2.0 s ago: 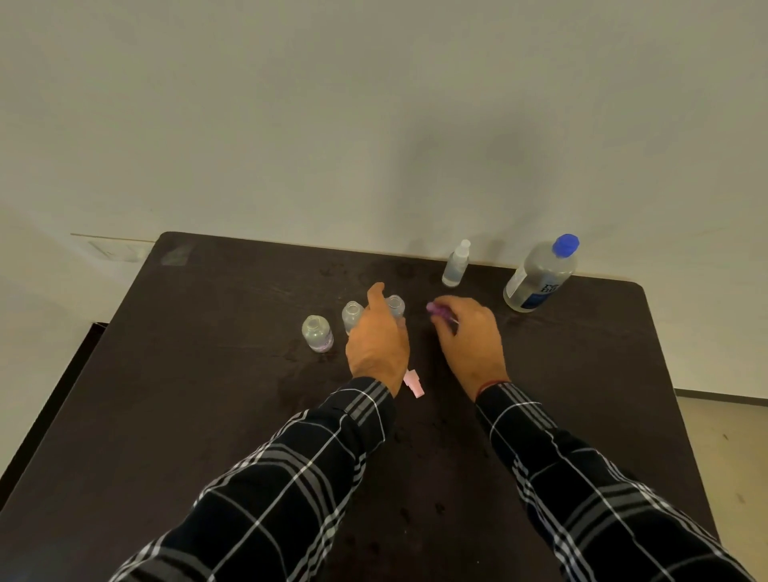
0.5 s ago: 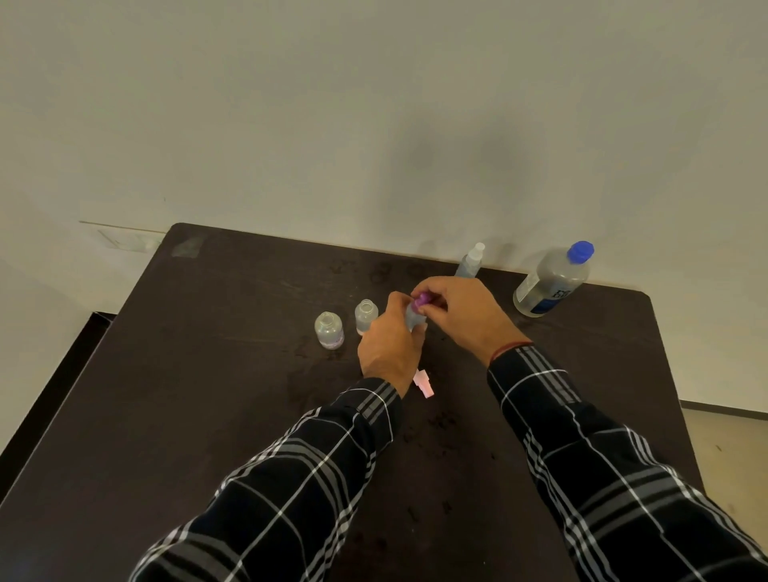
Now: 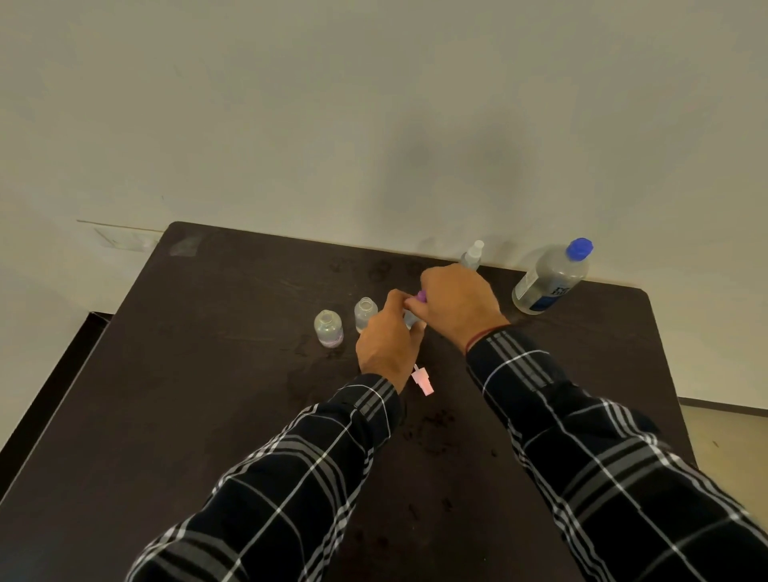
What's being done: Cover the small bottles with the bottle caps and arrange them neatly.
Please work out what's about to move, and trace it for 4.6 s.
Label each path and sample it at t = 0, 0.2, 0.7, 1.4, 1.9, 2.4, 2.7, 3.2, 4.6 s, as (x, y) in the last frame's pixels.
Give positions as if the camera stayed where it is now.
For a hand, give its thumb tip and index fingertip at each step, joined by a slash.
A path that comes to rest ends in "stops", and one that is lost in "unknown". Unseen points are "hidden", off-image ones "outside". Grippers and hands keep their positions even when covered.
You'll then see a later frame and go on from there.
purple spray cap: (421, 296) (420, 300) (419, 302) (424, 302) (432, 266) (432, 242) stops
slim clear bottle: (410, 318) (412, 316) (413, 318) (418, 318) (425, 285) (424, 262) stops
pink spray cap with tube: (422, 380) (422, 380) (422, 380) (422, 380) (422, 380) (422, 380) (422, 380) (425, 375) (385, 298)
left hand: (422, 319)/(407, 302) (423, 317)/(410, 303) (423, 319)/(408, 301) (424, 321)/(412, 297) (402, 332)/(396, 305) (379, 329)/(352, 302) (375, 322)/(335, 295) (380, 324)/(360, 305) (378, 324)/(369, 311)
right hand: (407, 298)/(424, 297) (411, 307)/(422, 285) (420, 312)/(412, 293) (428, 340)/(425, 305) (427, 295)/(434, 279) (425, 272)/(435, 267) (414, 336)/(420, 320) (433, 380)/(440, 364) (386, 297)/(383, 286)

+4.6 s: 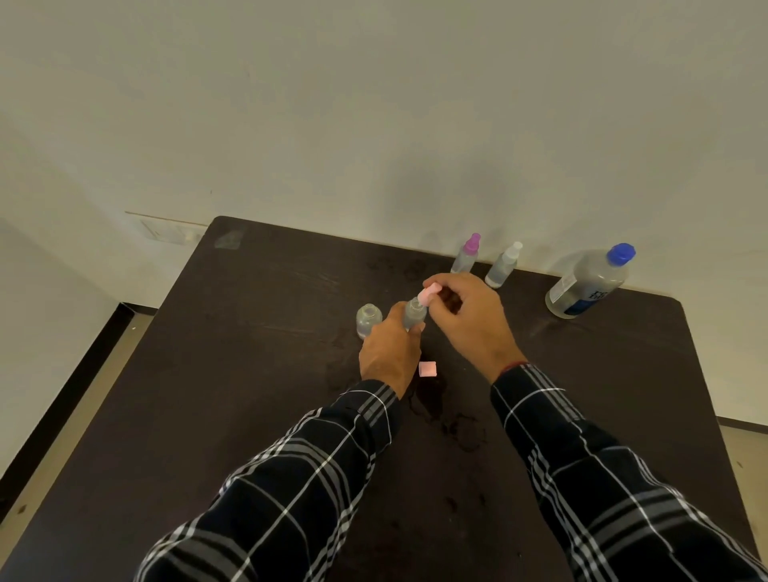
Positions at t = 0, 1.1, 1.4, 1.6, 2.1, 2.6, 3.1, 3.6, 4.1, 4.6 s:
slim clear bottle: (414, 314) (412, 318) (414, 317) (413, 320) (412, 317) (413, 317) (412, 316) (424, 255) stops
pink spray cap with tube: (428, 294) (418, 299) (418, 300) (419, 296) (418, 296) (418, 301) (422, 296) (428, 236) (433, 231) (433, 231)
short pink cap: (427, 368) (427, 368) (427, 368) (427, 368) (427, 368) (427, 368) (427, 368) (427, 368) (427, 368) (423, 350)
left hand: (416, 320)/(406, 308) (414, 323)/(403, 312) (414, 321)/(404, 307) (412, 322)/(401, 318) (412, 322)/(401, 312) (413, 322)/(401, 305) (395, 347)/(386, 354) (377, 335)/(347, 315) (378, 332)/(354, 309) (378, 330)/(359, 303)
right hand: (430, 292)/(427, 282) (409, 305)/(433, 288) (418, 304)/(412, 297) (398, 301)/(436, 301) (402, 302)/(430, 297) (423, 304)/(414, 286) (422, 301)/(419, 288) (438, 246)/(435, 238) (408, 295)/(421, 285) (419, 346)/(415, 343)

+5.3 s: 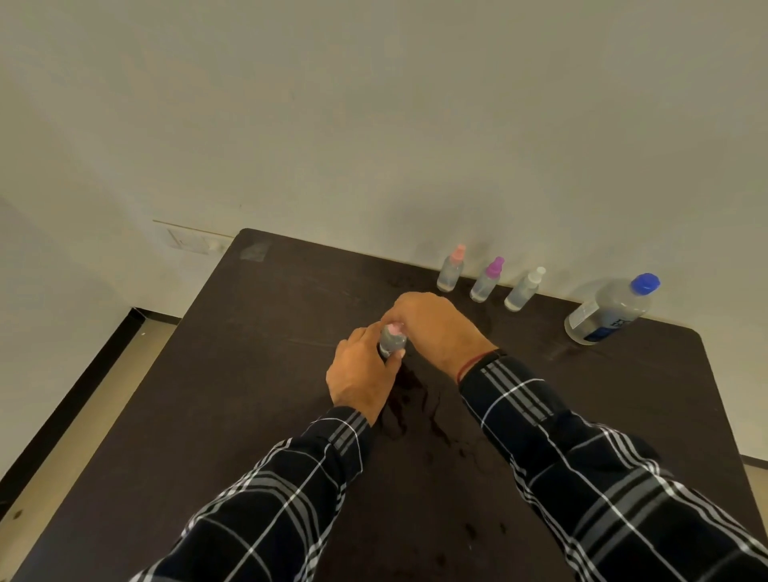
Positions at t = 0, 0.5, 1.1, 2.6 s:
wide small clear bottle: (390, 343) (391, 341) (388, 345) (415, 269)
short pink cap: (394, 328) (396, 326) (397, 323) (422, 250)
left hand: (400, 349)/(383, 325) (398, 350)/(383, 325) (398, 351)/(383, 329) (430, 270)/(417, 258)
right hand: (392, 339)/(390, 330) (397, 333)/(389, 321) (383, 319)/(414, 333) (459, 367)/(459, 344)

